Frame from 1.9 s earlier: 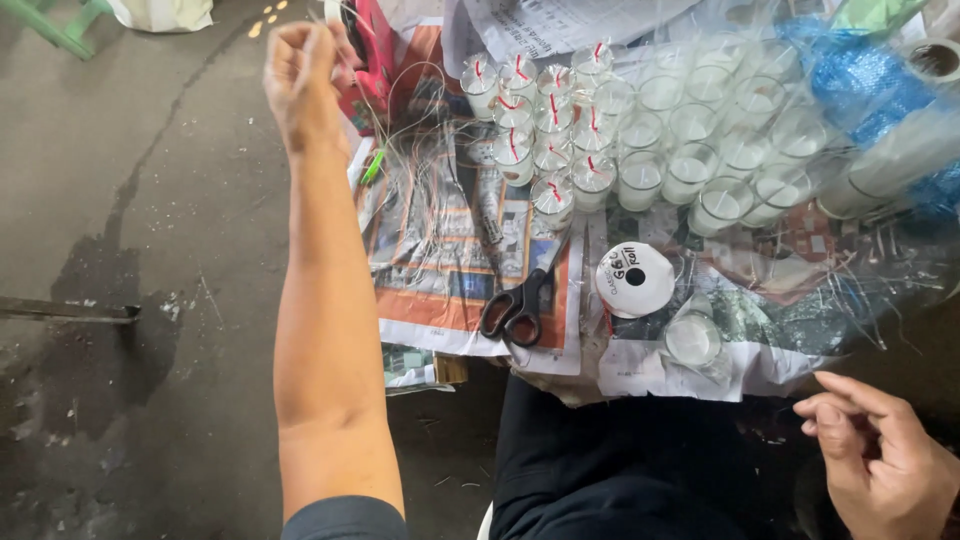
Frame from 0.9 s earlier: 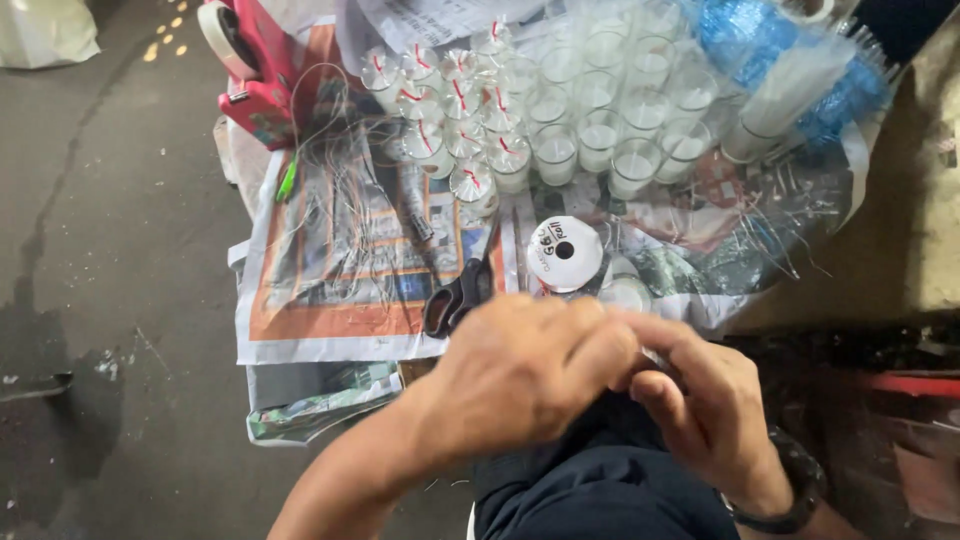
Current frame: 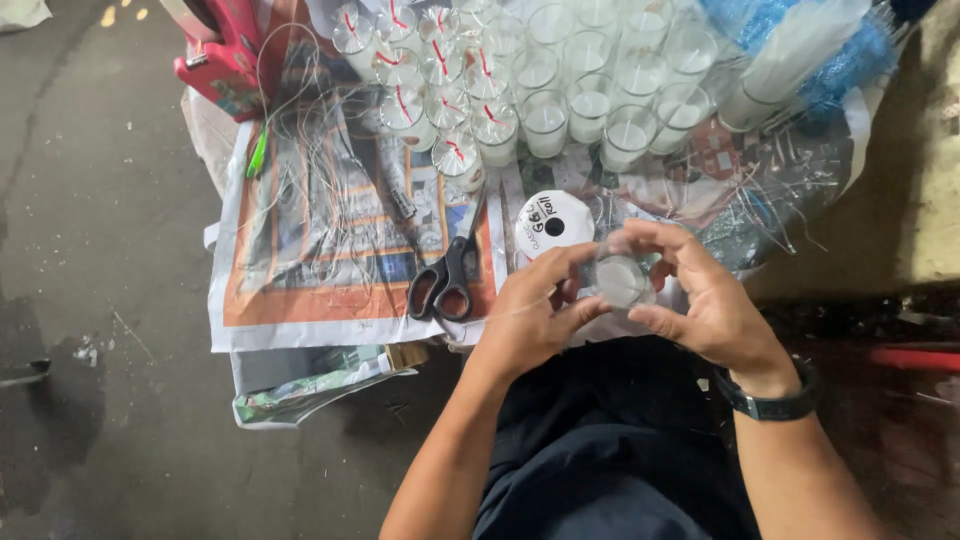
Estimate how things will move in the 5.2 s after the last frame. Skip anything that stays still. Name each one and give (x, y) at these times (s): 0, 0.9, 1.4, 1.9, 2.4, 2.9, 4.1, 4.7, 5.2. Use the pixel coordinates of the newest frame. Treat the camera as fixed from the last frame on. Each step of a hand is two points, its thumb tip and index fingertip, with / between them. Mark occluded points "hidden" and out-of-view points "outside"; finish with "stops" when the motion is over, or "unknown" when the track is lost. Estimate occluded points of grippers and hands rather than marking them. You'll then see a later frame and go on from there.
glass candle in clear cellophane bag: (618, 279) (612, 294) (623, 293) (625, 285) (626, 290) (625, 291) (626, 294) (647, 394) (615, 386)
piece of thin silver string: (525, 307) (587, 278) (586, 280) (533, 308) (535, 308) (540, 304) (541, 309) hidden hidden
left hand: (608, 304)/(605, 252) (588, 275)/(588, 281) (582, 271)/(588, 256) (618, 309)/(609, 261) (619, 287)/(614, 271) (615, 285)/(608, 288) (608, 284)/(627, 279) (649, 294)/(607, 300) (663, 333)/(618, 320)
right hand: (632, 313)/(628, 230) (625, 300)/(620, 281) (655, 291)/(626, 242) (627, 315)/(608, 250) (619, 281)/(626, 271) (638, 279)/(627, 254) (630, 276)/(616, 259) (680, 400)/(646, 389) (648, 367)/(606, 359)

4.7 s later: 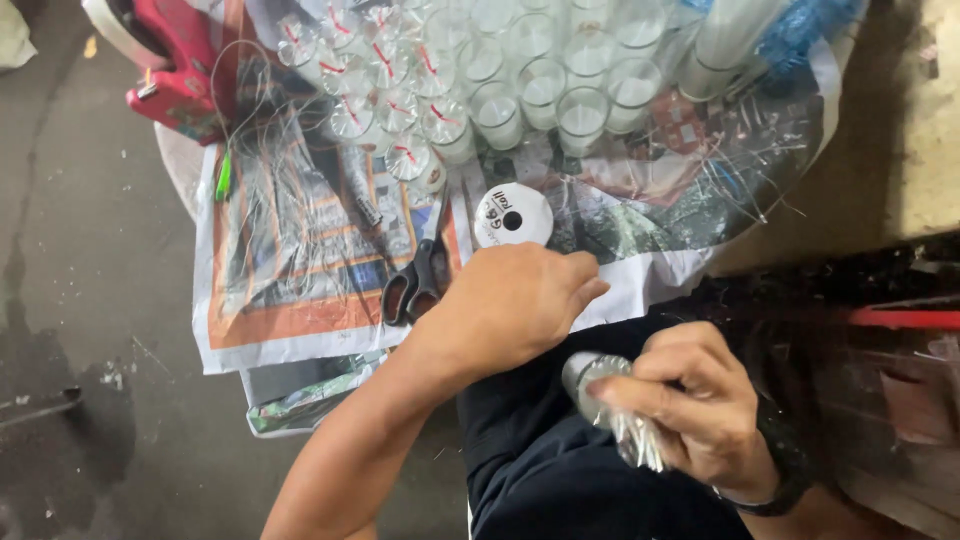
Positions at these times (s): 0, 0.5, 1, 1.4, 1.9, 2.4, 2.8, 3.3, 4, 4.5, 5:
glass candle in clear cellophane bag: (603, 390) (574, 380) (596, 294) (557, 406) (624, 255) (612, 250) (582, 257) (570, 269) (562, 270) (561, 264) (570, 266)
piece of thin silver string: hidden hidden (597, 328) (596, 331) (649, 318) (647, 323) (610, 315) (599, 314) (585, 302) (574, 297) (527, 289)
left hand: (604, 286)/(567, 294) (618, 325)/(577, 314) (568, 333)/(582, 343) (573, 297)/(580, 300) (623, 336)/(633, 330) (646, 339)/(624, 346) (580, 328)/(603, 337) (557, 343)/(573, 361) (593, 330)/(575, 350) (586, 342)/(581, 357) (528, 270)/(524, 259)
right hand: (632, 395)/(599, 386) (609, 360)/(566, 356) (656, 274)/(640, 290) (632, 369)/(615, 368) (705, 254)/(701, 264) (701, 252)/(693, 255) (641, 257)/(641, 255) (625, 269)/(622, 271) (587, 261)/(587, 263) (590, 274)/(571, 266) (576, 263)/(574, 261)

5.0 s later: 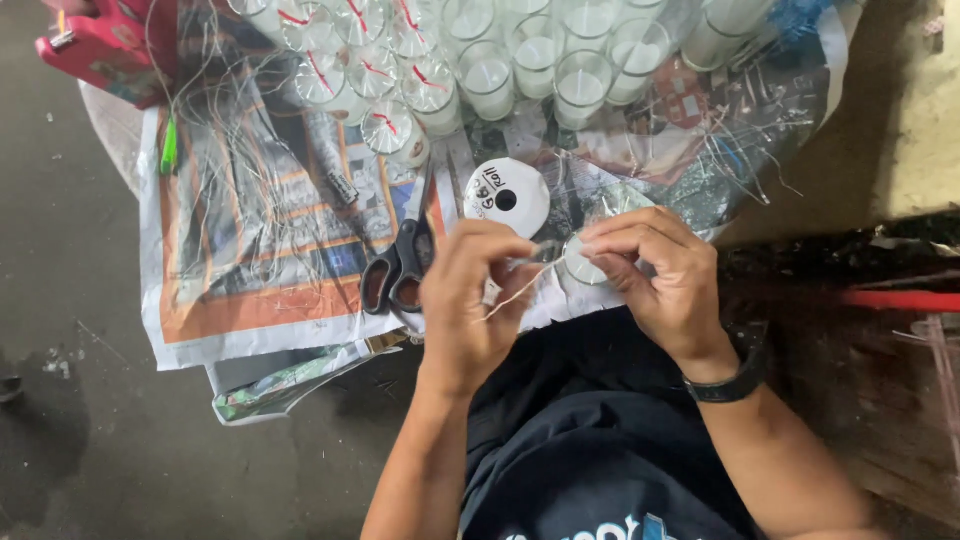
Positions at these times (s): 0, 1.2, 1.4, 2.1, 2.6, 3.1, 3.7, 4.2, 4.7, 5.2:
piece of thin silver string: (533, 279) (589, 248) (607, 243) (593, 256) (598, 302) (615, 296) (650, 295) (616, 298) (595, 307) (581, 318)
left hand: (536, 260)/(533, 247) (591, 234)/(588, 223) (603, 235)/(600, 231) (584, 249)/(582, 257) (563, 226)/(543, 239) (588, 214)/(555, 232) (592, 218)/(559, 233) (588, 203)/(552, 230) (553, 225)/(549, 228) (598, 216)/(591, 226)
right hand: (584, 250)/(581, 247) (601, 245)/(594, 251) (610, 247)/(602, 253) (587, 264)/(601, 261) (615, 330)/(634, 356) (623, 349)/(633, 369) (695, 335)/(689, 340) (640, 349)/(644, 362) (669, 319)/(653, 297) (595, 300)/(597, 303)

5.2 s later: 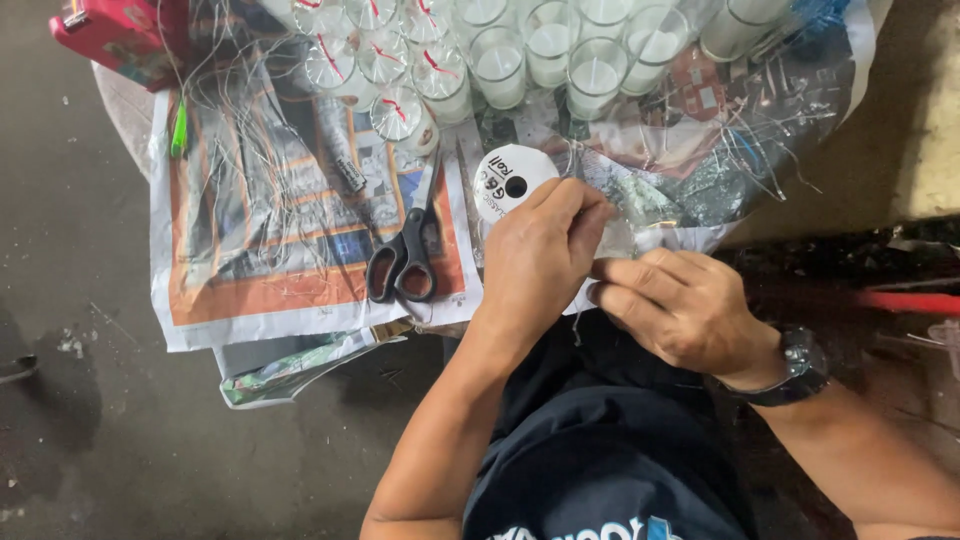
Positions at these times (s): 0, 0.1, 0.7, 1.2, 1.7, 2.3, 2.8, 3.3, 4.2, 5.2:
piece of thin silver string: (582, 307) (590, 274) (604, 323) (616, 253) (612, 262) (618, 260) (617, 267) (637, 271) hidden (621, 262)
black-handled scissors: (410, 241) (410, 241) (410, 241) (410, 241) (410, 241) (410, 241) (410, 241) (410, 241) (405, 235) (480, 283)
left hand: (603, 204)/(595, 214) (592, 203)/(589, 211) (592, 283)/(613, 271) (605, 242)/(590, 216) (594, 253)/(596, 259) (607, 275)/(601, 277) (609, 257)/(613, 267) (563, 244)/(552, 247) (408, 279)/(382, 242) (461, 318)/(463, 263)
right hand: (596, 289)/(598, 293) (597, 287)/(593, 282) (596, 253)/(613, 265) (624, 248)/(621, 259) (632, 245)/(638, 242) (623, 236)/(626, 248) (613, 271)/(625, 255) (668, 288)/(672, 288) (605, 315)/(612, 314) (654, 260)/(656, 262)

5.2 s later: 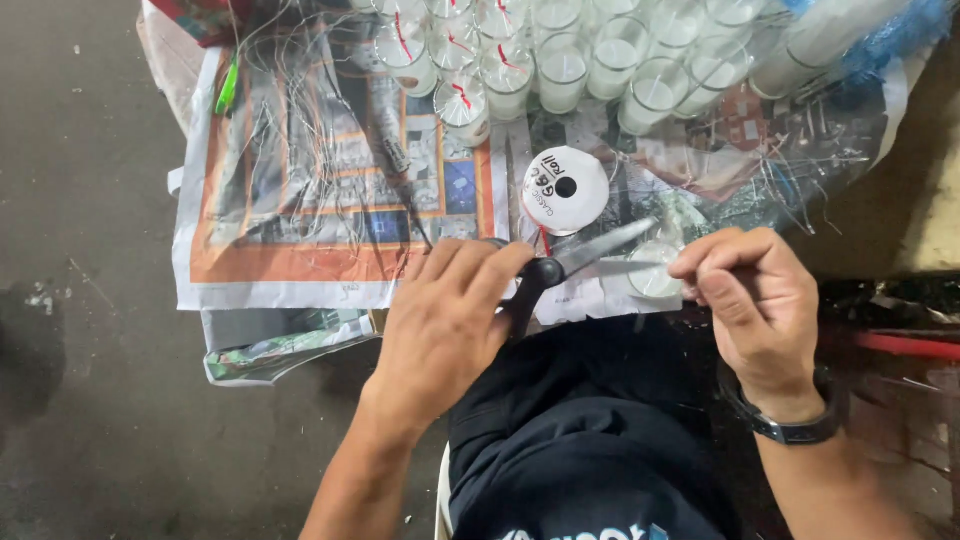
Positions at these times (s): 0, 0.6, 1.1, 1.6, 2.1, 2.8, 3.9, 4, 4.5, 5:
glass candle in clear cellophane bag: (655, 268) (655, 268) (655, 268) (655, 268) (655, 268) (659, 260) (639, 257) stops
piece of thin silver string: (672, 272) (686, 269) (656, 314) stops
black-handled scissors: (543, 273) (585, 268) (516, 269) (459, 220) (459, 231) stops
thin red ribbon: (545, 241) (545, 241) (545, 241) (545, 241) (558, 347) (580, 264) (655, 152) (660, 157) (620, 238) (651, 254)
white ribbon spool: (566, 187) (566, 187) (566, 187) (566, 187) (566, 187) (565, 198) (587, 196) stops
left hand: (507, 308)/(525, 253) (537, 284)/(557, 243) (479, 299)/(491, 257) (430, 260)/(438, 258) (561, 343)/(574, 317) (526, 234)/(524, 247) (690, 195)/(670, 168) (659, 152)/(628, 172) (596, 240)/(571, 243) (624, 261)/(609, 232)
right hand: (711, 272)/(709, 275) (721, 284)/(719, 286) (952, 238)/(898, 214) (581, 360)/(586, 331) (560, 384)/(570, 383) (658, 295)/(717, 216) (656, 191)/(675, 178) (664, 158)/(687, 157) (670, 233)/(673, 237) (664, 274)/(675, 282)

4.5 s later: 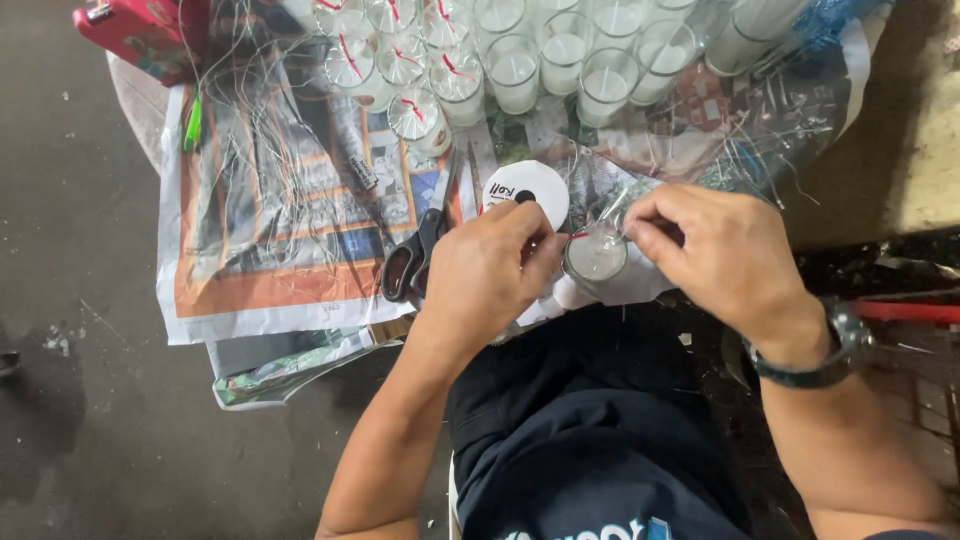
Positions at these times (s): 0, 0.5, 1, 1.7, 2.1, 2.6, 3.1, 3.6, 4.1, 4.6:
thin red ribbon: (582, 235) (606, 251) (608, 253) (601, 250) (610, 256) (608, 259) (607, 268) (595, 262) (601, 248) (608, 247)
left hand: (558, 240)/(535, 245) (585, 259)/(568, 231) (576, 274)/(552, 220) (568, 247)/(548, 250) (581, 277)/(592, 258) (596, 267)/(595, 228) (621, 280)/(623, 267) (586, 271)/(587, 271) (596, 257)/(598, 264) (609, 231)/(600, 226)
right hand: (632, 225)/(636, 228) (625, 269)/(638, 274) (616, 253)/(639, 259) (620, 258)/(632, 257) (622, 268)/(635, 266) (652, 250)/(659, 246) (632, 280)/(641, 288) (621, 251)/(584, 241) (600, 254)/(597, 249) (620, 238)/(617, 240)

